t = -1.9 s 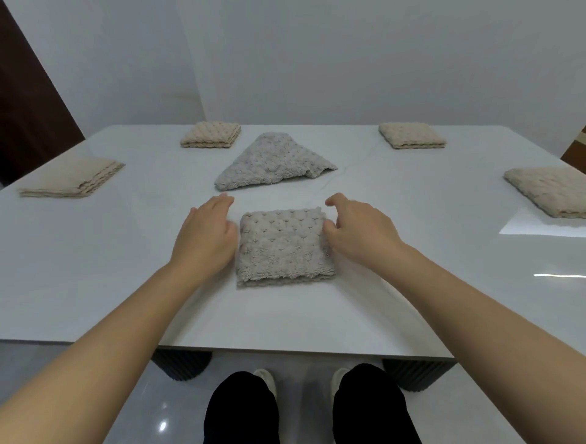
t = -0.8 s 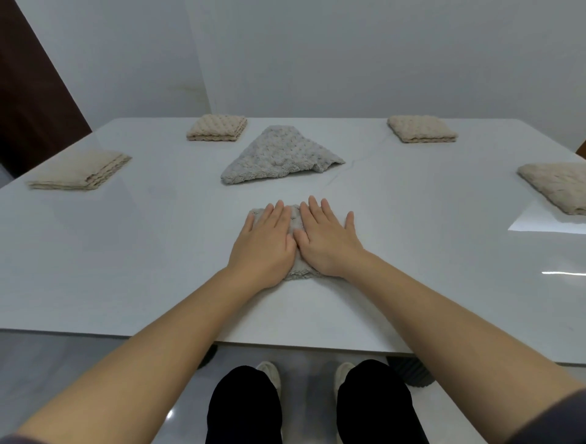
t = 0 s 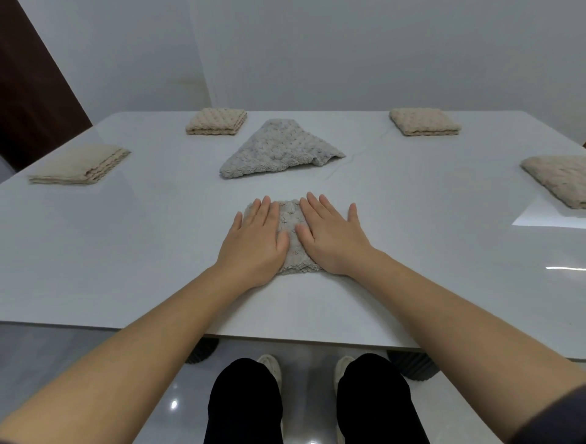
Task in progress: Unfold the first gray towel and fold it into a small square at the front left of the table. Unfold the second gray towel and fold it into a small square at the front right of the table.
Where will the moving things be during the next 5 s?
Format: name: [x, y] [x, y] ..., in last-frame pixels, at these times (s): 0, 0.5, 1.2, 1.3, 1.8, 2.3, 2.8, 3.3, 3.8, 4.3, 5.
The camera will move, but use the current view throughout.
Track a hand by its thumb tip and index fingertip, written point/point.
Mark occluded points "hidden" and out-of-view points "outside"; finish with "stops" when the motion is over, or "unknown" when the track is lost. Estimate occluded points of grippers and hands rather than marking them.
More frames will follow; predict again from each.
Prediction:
gray textured towel: [290, 236] [290, 236] [290, 236] [290, 236] [290, 236] [290, 236] [255, 242] [138, 252] [109, 258] [117, 256] [117, 256]
left hand: [281, 227]/[273, 200] [275, 229]/[267, 203] [275, 229]/[267, 200] [276, 228]/[265, 199] [294, 216]/[280, 189] [256, 208]/[230, 192] [235, 227]/[233, 227] [111, 213]/[104, 229] [75, 216]/[67, 210] [114, 235]/[114, 210] [261, 171]/[261, 156]
right hand: [299, 223]/[303, 197] [289, 228]/[288, 199] [290, 230]/[292, 201] [289, 229]/[293, 202] [306, 219]/[305, 198] [313, 214]/[316, 186] [283, 229]/[284, 205] [149, 263]/[155, 228] [113, 259]/[121, 233] [117, 259]/[136, 222] [304, 176]/[307, 152]

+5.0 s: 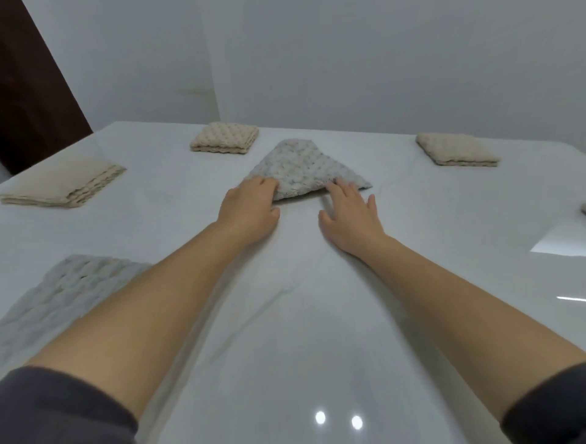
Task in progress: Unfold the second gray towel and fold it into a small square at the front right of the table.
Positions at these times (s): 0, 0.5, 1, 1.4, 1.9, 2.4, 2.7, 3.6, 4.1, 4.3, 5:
gray textured towel: [299, 170] [308, 178] [326, 206] [329, 208] [335, 214] [323, 238] [331, 262] [344, 265] stops
left hand: [276, 203]/[276, 184] [261, 191]/[267, 198] [285, 220]/[289, 202] [298, 221]/[288, 214] [270, 208]/[275, 200] [233, 200]/[237, 205] [236, 214]/[243, 232] [263, 213]/[258, 186] [318, 238]/[296, 207] [321, 203]/[313, 175] [291, 205]/[270, 185]
right hand: [326, 210]/[329, 182] [349, 191]/[341, 192] [358, 222]/[355, 223] [368, 211]/[362, 211] [388, 208]/[385, 235] [367, 221]/[356, 216] [377, 207]/[386, 230] [346, 239]/[349, 212] [354, 239]/[351, 211] [363, 205]/[361, 183] [381, 212]/[392, 191]

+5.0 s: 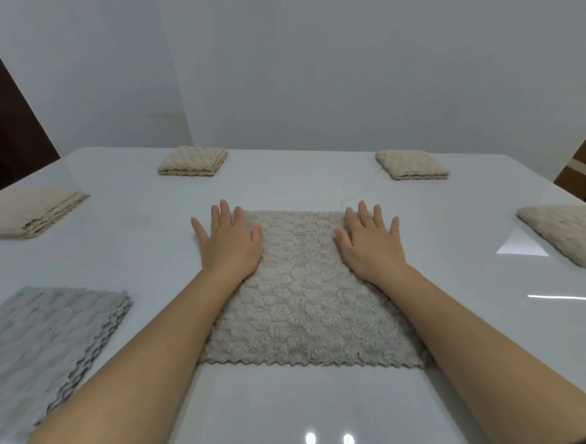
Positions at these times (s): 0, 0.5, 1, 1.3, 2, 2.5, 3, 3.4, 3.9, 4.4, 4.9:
gray textured towel: [304, 284] [304, 284] [304, 284] [304, 273] [304, 295] [298, 267] stops
left hand: [254, 224]/[235, 206] [273, 284]/[260, 249] [279, 358]/[267, 348] [262, 332]/[268, 327] [203, 291]/[196, 314] [218, 233]/[222, 235] [222, 234]/[216, 222] [281, 249]/[278, 226] [278, 252]/[272, 227] [299, 241]/[283, 205] [257, 255]/[240, 229]
right hand: [339, 226]/[350, 206] [327, 284]/[335, 250] [320, 368]/[322, 322] [365, 329]/[344, 310] [404, 295]/[404, 304] [366, 216]/[381, 237] [364, 223]/[363, 225] [366, 225]/[376, 210] [309, 253]/[309, 227] [324, 249]/[334, 225] [326, 249]/[333, 225]

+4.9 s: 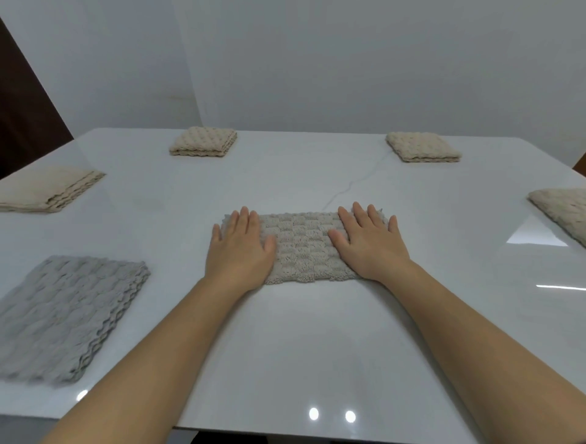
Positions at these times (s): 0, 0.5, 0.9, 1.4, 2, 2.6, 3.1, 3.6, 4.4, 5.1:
gray textured towel: [305, 246] [305, 246] [305, 246] [305, 246] [305, 246] [305, 246] [306, 245] [314, 246] [351, 239] [347, 245]
left hand: [267, 232]/[250, 207] [251, 233]/[236, 209] [251, 233]/[235, 209] [251, 233]/[236, 209] [324, 227]/[312, 192] [232, 239]/[204, 231] [239, 231]/[226, 240] [268, 197]/[265, 208] [362, 246]/[352, 212] [307, 210]/[307, 203]
right hand: [333, 228]/[342, 205] [287, 216]/[293, 187] [278, 238]/[287, 210] [329, 236]/[340, 209] [352, 236]/[364, 210] [351, 237]/[362, 211] [301, 234]/[311, 208] [324, 200]/[315, 196] [375, 221]/[355, 209] [367, 200]/[367, 178]

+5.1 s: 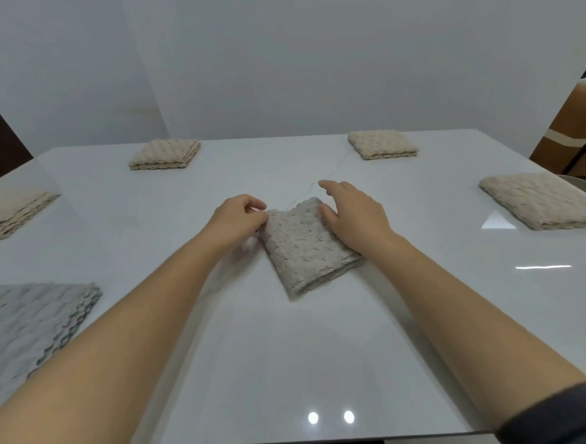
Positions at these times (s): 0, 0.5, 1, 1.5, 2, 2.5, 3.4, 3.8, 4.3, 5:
gray textured towel: [309, 245] [316, 263] [317, 265] [318, 264] [316, 264] [304, 265] [303, 266] [302, 264] stops
left hand: [264, 215]/[265, 207] [277, 255]/[266, 254] [282, 256]/[291, 253] [279, 244]/[295, 244] [278, 245]/[270, 247] [273, 256]/[266, 252] [279, 240]/[268, 215] [291, 246]/[284, 220] stops
right hand: [322, 200]/[321, 178] [298, 225]/[305, 220] [300, 226]/[304, 221] [302, 226]/[305, 215] [301, 227]/[304, 215] [300, 227]/[305, 214] [329, 202]/[322, 183] [351, 249]/[340, 258] [308, 269]/[307, 281] [307, 277]/[306, 270]

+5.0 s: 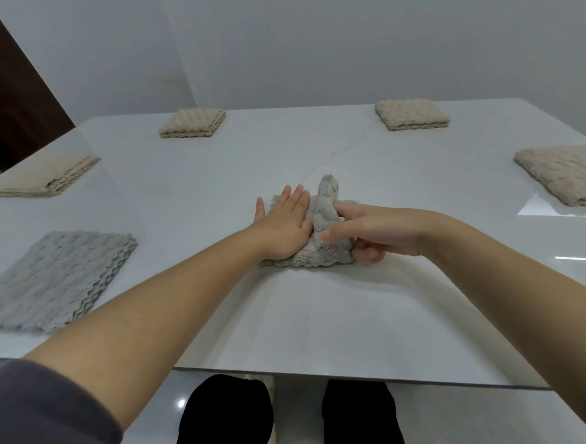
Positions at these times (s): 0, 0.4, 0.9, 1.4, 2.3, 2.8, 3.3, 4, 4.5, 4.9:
gray textured towel: [314, 229] [317, 230] [315, 232] [315, 232] [313, 232] [317, 234] [301, 229] [304, 225] [302, 230] [298, 227]
left hand: [307, 216]/[304, 189] [311, 215]/[304, 190] [311, 214]/[303, 188] [290, 213]/[280, 186] [260, 207]/[260, 201] [275, 236]/[272, 216] [260, 217]/[257, 203] [295, 215]/[284, 224] [266, 218]/[254, 225] [238, 272]/[276, 257]
right hand: [319, 237]/[319, 232] [331, 238]/[322, 234] [326, 190]/[327, 165] [337, 216]/[345, 193] [321, 195]/[342, 172] [303, 205]/[324, 184] [303, 211]/[299, 173] [303, 211]/[304, 186] stops

